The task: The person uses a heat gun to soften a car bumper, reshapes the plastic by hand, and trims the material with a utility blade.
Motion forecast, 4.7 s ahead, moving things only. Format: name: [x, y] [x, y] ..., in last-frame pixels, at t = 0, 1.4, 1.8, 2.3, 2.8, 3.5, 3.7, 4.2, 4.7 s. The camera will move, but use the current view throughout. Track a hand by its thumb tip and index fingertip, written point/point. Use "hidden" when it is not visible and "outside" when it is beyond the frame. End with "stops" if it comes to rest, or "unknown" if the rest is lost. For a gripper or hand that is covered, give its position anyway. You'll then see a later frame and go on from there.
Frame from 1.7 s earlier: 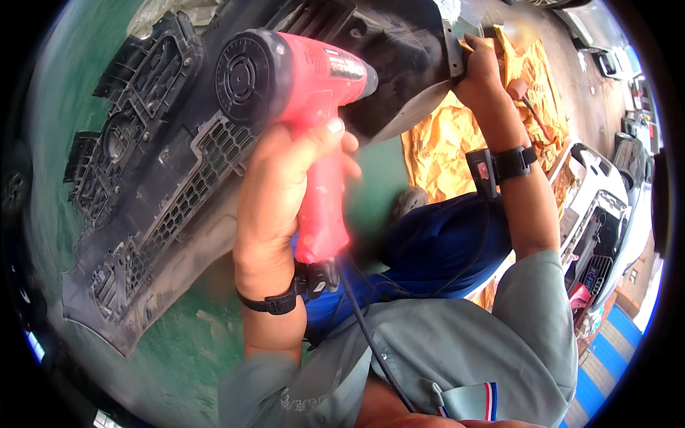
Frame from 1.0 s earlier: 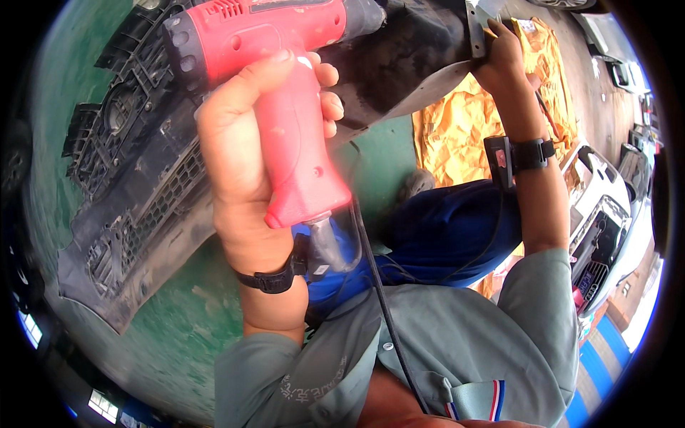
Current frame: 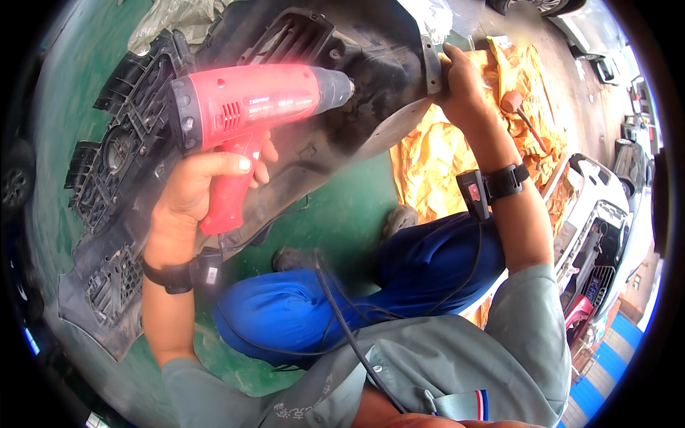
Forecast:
red heat gun: [248, 116] [241, 132] [243, 133] [259, 166] [295, 93] [290, 42] [263, 71] [245, 122] [271, 97]
car bumper with black inner side and grille: [230, 150] [239, 133] [233, 139] [236, 128] [232, 134] [233, 136] [244, 136] [242, 134] [236, 133]
left hand: [244, 162]/[263, 131] [240, 170]/[254, 149] [243, 172]/[257, 154] [249, 208]/[269, 182] [281, 141]/[308, 124] [287, 77]/[307, 67] [256, 118]/[274, 100] [243, 170]/[263, 144] [268, 147]/[287, 123]
right hand: [447, 47]/[428, 55] [436, 49]/[424, 59] [440, 51]/[421, 55] [438, 55]/[418, 56] [440, 60]/[415, 55] [433, 59]/[410, 54] [434, 61]/[416, 58] [432, 51]/[413, 54] [437, 52]/[414, 54]

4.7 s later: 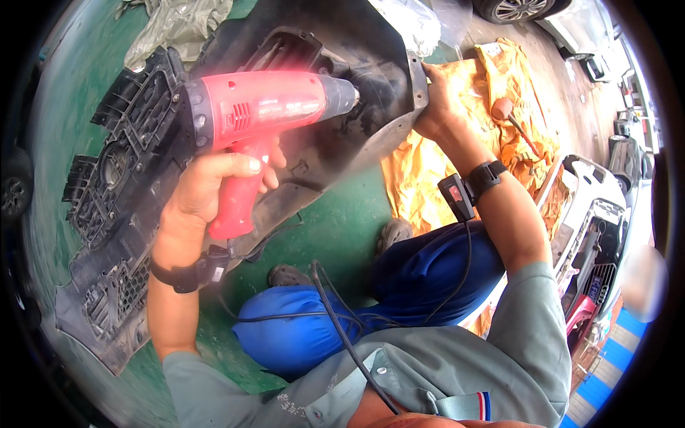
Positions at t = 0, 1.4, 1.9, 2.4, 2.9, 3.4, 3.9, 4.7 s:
red heat gun: [257, 116] [242, 131] [247, 131] [250, 129] [252, 126] [262, 115] [261, 113] [294, 80]
left hand: [255, 164]/[274, 141] [244, 169]/[259, 153] [247, 172]/[263, 152] [249, 170]/[265, 152] [250, 170]/[268, 151] [259, 161]/[279, 141] [258, 158]/[280, 139] [297, 121]/[318, 110]

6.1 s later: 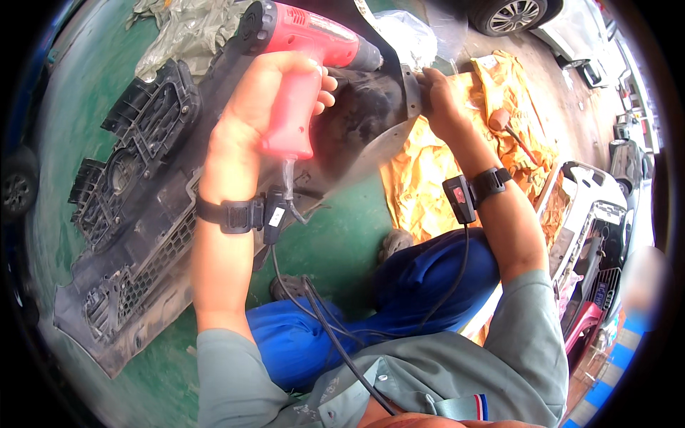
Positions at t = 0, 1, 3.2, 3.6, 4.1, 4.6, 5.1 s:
red heat gun: [303, 51] [310, 61] [308, 65] [309, 64] [304, 67] [300, 71] [298, 78]
car bumper with black inner side and grille: [209, 166] [208, 164] [207, 176] [206, 172] [202, 172] [193, 168] [193, 168]
left hand: [312, 66]/[326, 72] [309, 75]/[327, 82] [306, 75]/[328, 81] [306, 77]/[326, 84] [302, 79]/[323, 86] [298, 86]/[318, 94] [291, 92]/[311, 102]
right hand: [424, 69]/[406, 78] [398, 112]/[420, 119] [410, 106]/[421, 118] [426, 82]/[415, 100] [444, 73]/[425, 84] [448, 62]/[434, 71] [442, 72]/[430, 78]

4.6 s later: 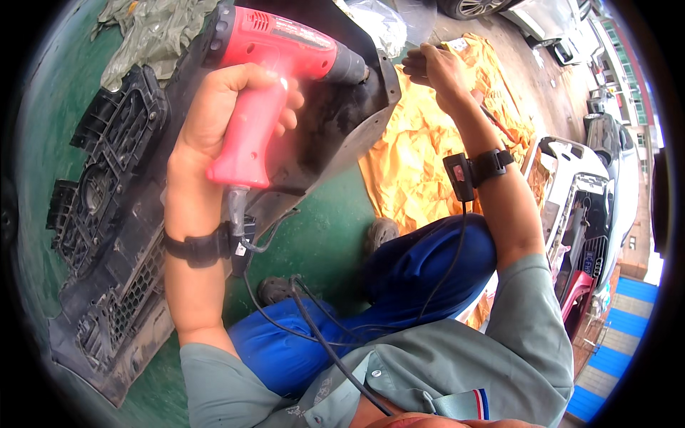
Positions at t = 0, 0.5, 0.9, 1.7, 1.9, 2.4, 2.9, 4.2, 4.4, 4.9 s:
red heat gun: [273, 60] [272, 67] [261, 64] [236, 66] [233, 67] [228, 78] [227, 74] [267, 49] [267, 53] [221, 118]
car bumper with black inner side and grille: [166, 177] [166, 177] [166, 177] [184, 171] [191, 169] [221, 166] [219, 164] [179, 167] [175, 168] [200, 166]
left hand: [272, 75]/[293, 84] [265, 82]/[287, 92] [253, 82]/[275, 93] [236, 81]/[253, 90] [232, 84]/[249, 93] [229, 97]/[242, 106] [227, 91]/[243, 100] [278, 54]/[297, 63] [269, 64]/[290, 73] [211, 148]/[236, 149]
right hand: [424, 46]/[409, 55] [418, 55]/[405, 62] [419, 54]/[406, 57] [409, 52]/[395, 63] [409, 51]/[394, 63] [408, 51]/[392, 65] [404, 52]/[388, 66] [404, 46]/[374, 62] [406, 45]/[376, 61] [409, 45]/[377, 61]

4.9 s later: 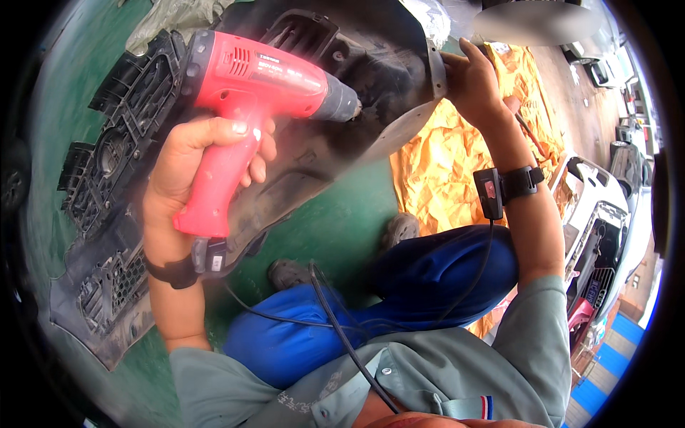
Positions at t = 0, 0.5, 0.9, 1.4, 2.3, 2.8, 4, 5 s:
red heat gun: [255, 91] [204, 134] [215, 129] [288, 35] [488, 146] [468, 157] stops
car bumper with black inner side and grille: [225, 139] [215, 148] [224, 144] [220, 153] [220, 153] [220, 153] [189, 101] [299, 58]
left hand: [241, 122]/[267, 125] [210, 176]/[227, 149] [222, 166]/[239, 152] outside [174, 172]/[194, 165] [154, 264]/[162, 266] [171, 286]/[172, 278] [386, 59]/[387, 51]
right hand: [459, 42]/[423, 53] [454, 43]/[423, 54] [453, 44]/[428, 55] [430, 39]/[403, 31] [468, 167]/[468, 171] [476, 119]/[475, 126] [383, 23]/[398, 18] [402, 69]/[403, 81]

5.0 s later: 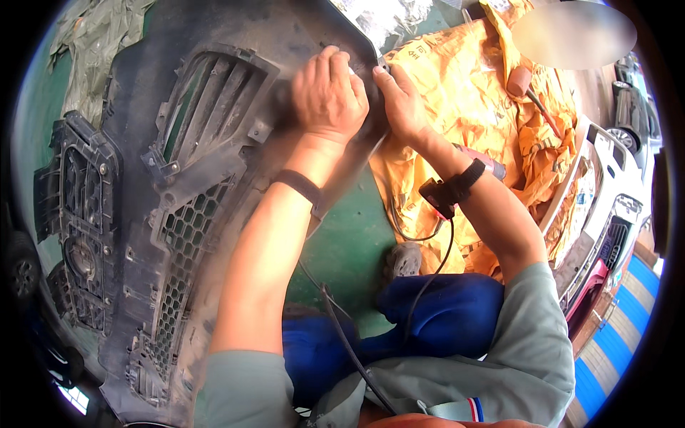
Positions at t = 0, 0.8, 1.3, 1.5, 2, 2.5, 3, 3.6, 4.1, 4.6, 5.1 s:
car bumper with black inner side and grille: [198, 198] [201, 188] [193, 215] [190, 222] [177, 236] [183, 222] [185, 214] [194, 219] [172, 267] [144, 290] [144, 290]
left hand: [347, 68]/[347, 54] [338, 81]/[337, 74] [356, 111]/[349, 90] [360, 166]/[343, 152] [211, 259]/[220, 263] [198, 358]/[210, 360] [204, 357]/[201, 351] [189, 358]/[196, 345] outside unknown
right hand: [377, 70]/[382, 81] [368, 69]/[362, 90] [382, 61]/[376, 84] [390, 60]/[385, 85] [393, 42]/[394, 65] [408, 22]/[403, 41] [408, 26]/[407, 44] [413, 63]/[405, 77] [414, 94]/[411, 109] unknown

